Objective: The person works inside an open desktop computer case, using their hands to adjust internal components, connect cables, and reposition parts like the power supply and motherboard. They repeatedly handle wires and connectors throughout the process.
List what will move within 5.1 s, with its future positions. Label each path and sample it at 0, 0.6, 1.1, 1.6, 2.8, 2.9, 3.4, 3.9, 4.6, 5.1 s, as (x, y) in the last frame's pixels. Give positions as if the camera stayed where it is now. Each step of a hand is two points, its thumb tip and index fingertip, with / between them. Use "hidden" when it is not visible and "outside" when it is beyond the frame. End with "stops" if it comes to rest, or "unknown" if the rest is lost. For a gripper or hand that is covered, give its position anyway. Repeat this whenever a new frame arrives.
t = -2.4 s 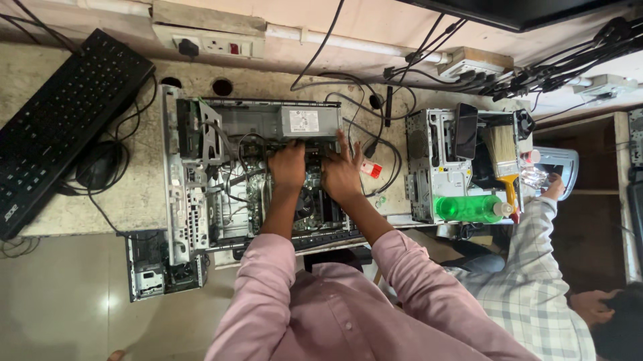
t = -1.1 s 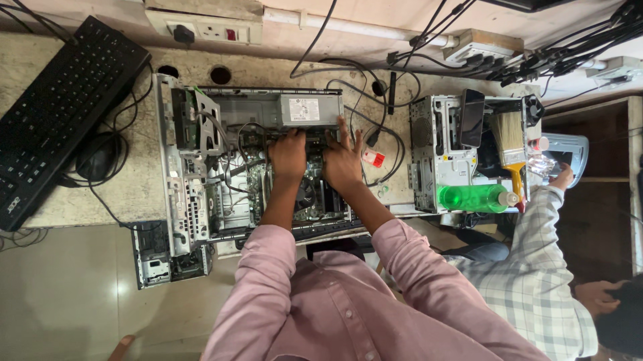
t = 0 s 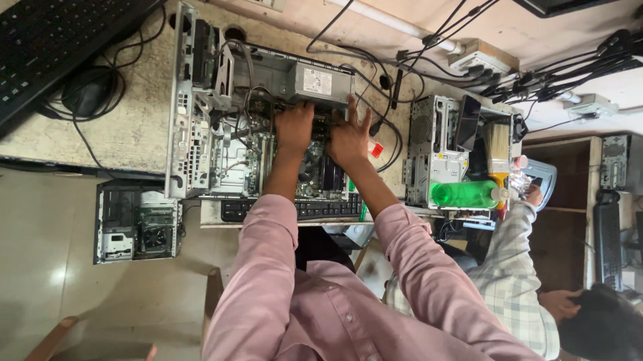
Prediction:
left hand: (306, 115)/(308, 109) (307, 116)/(309, 108) (317, 117)/(318, 115) (320, 113)/(320, 115) (316, 116)/(320, 117) (314, 119)/(319, 118) (308, 111)/(310, 107) (306, 113)/(305, 114) (320, 114)/(319, 116) (318, 114)/(319, 118)
right hand: (334, 140)/(334, 125) (334, 138)/(333, 130) (334, 136)/(331, 116) (333, 136)/(332, 131) (333, 135)/(335, 109) (333, 136)/(334, 111) (337, 135)/(335, 117) (335, 139)/(334, 115) (334, 136)/(335, 117) (336, 135)/(332, 121)

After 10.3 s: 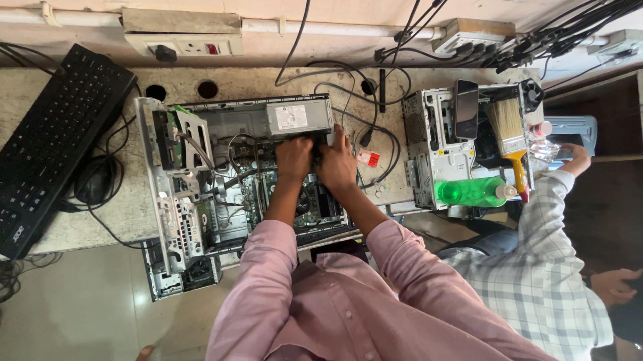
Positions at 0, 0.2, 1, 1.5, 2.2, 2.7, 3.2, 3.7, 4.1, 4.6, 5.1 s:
small green expansion card: (315, 147) (314, 149) (300, 145) (279, 154) (291, 158) (295, 152) (296, 151) (296, 151) (295, 147) (293, 153) (293, 153)
left hand: (304, 150)/(308, 151) (304, 148)/(307, 148) (300, 141)/(300, 140) (311, 116)/(308, 98) (309, 106)/(302, 97) (312, 105)/(304, 96) (313, 104)/(305, 95) (312, 105)/(304, 96) (309, 102)/(300, 94) (306, 91)/(297, 76) (289, 213)/(286, 212)
right hand: (323, 162)/(319, 150) (325, 161)/(322, 152) (306, 157)/(306, 149) (295, 148)/(297, 144) (311, 150)/(307, 146) (316, 140)/(313, 138) (315, 141)/(312, 140) (314, 147)/(315, 141) (311, 142)/(314, 138) (332, 164)/(333, 157) (311, 178)/(310, 168)

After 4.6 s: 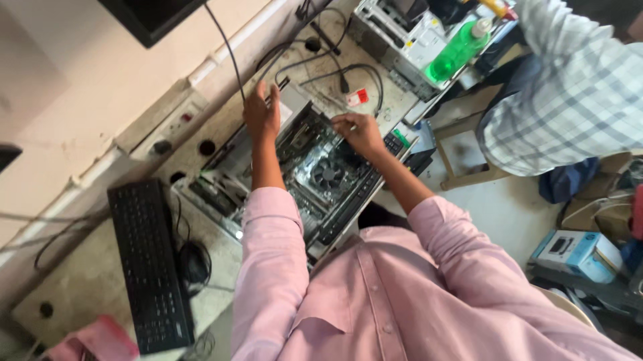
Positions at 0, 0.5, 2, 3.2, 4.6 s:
left hand: (276, 86)/(262, 80) (326, 189)/(325, 190) (312, 209)/(302, 198) (309, 212)/(302, 203) (315, 196)/(290, 195)
right hand: (337, 129)/(335, 122) (330, 151)/(324, 144) (343, 144)/(333, 143) (343, 145)/(334, 143) (333, 136)/(336, 139)

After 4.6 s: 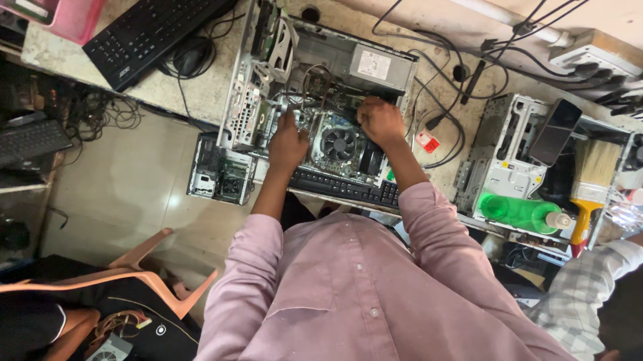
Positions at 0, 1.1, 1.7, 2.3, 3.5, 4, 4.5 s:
left hand: (300, 131)/(287, 108) (272, 131)/(273, 131) (284, 137)/(287, 133) (283, 139)/(286, 137) (286, 136)/(288, 133) (286, 136)/(289, 133) (283, 136)/(285, 125)
right hand: (363, 115)/(362, 120) (356, 117)/(361, 100) (355, 117)/(345, 105) (348, 121)/(347, 115) (349, 123)/(354, 119) (351, 122)/(351, 113) (352, 121)/(354, 119)

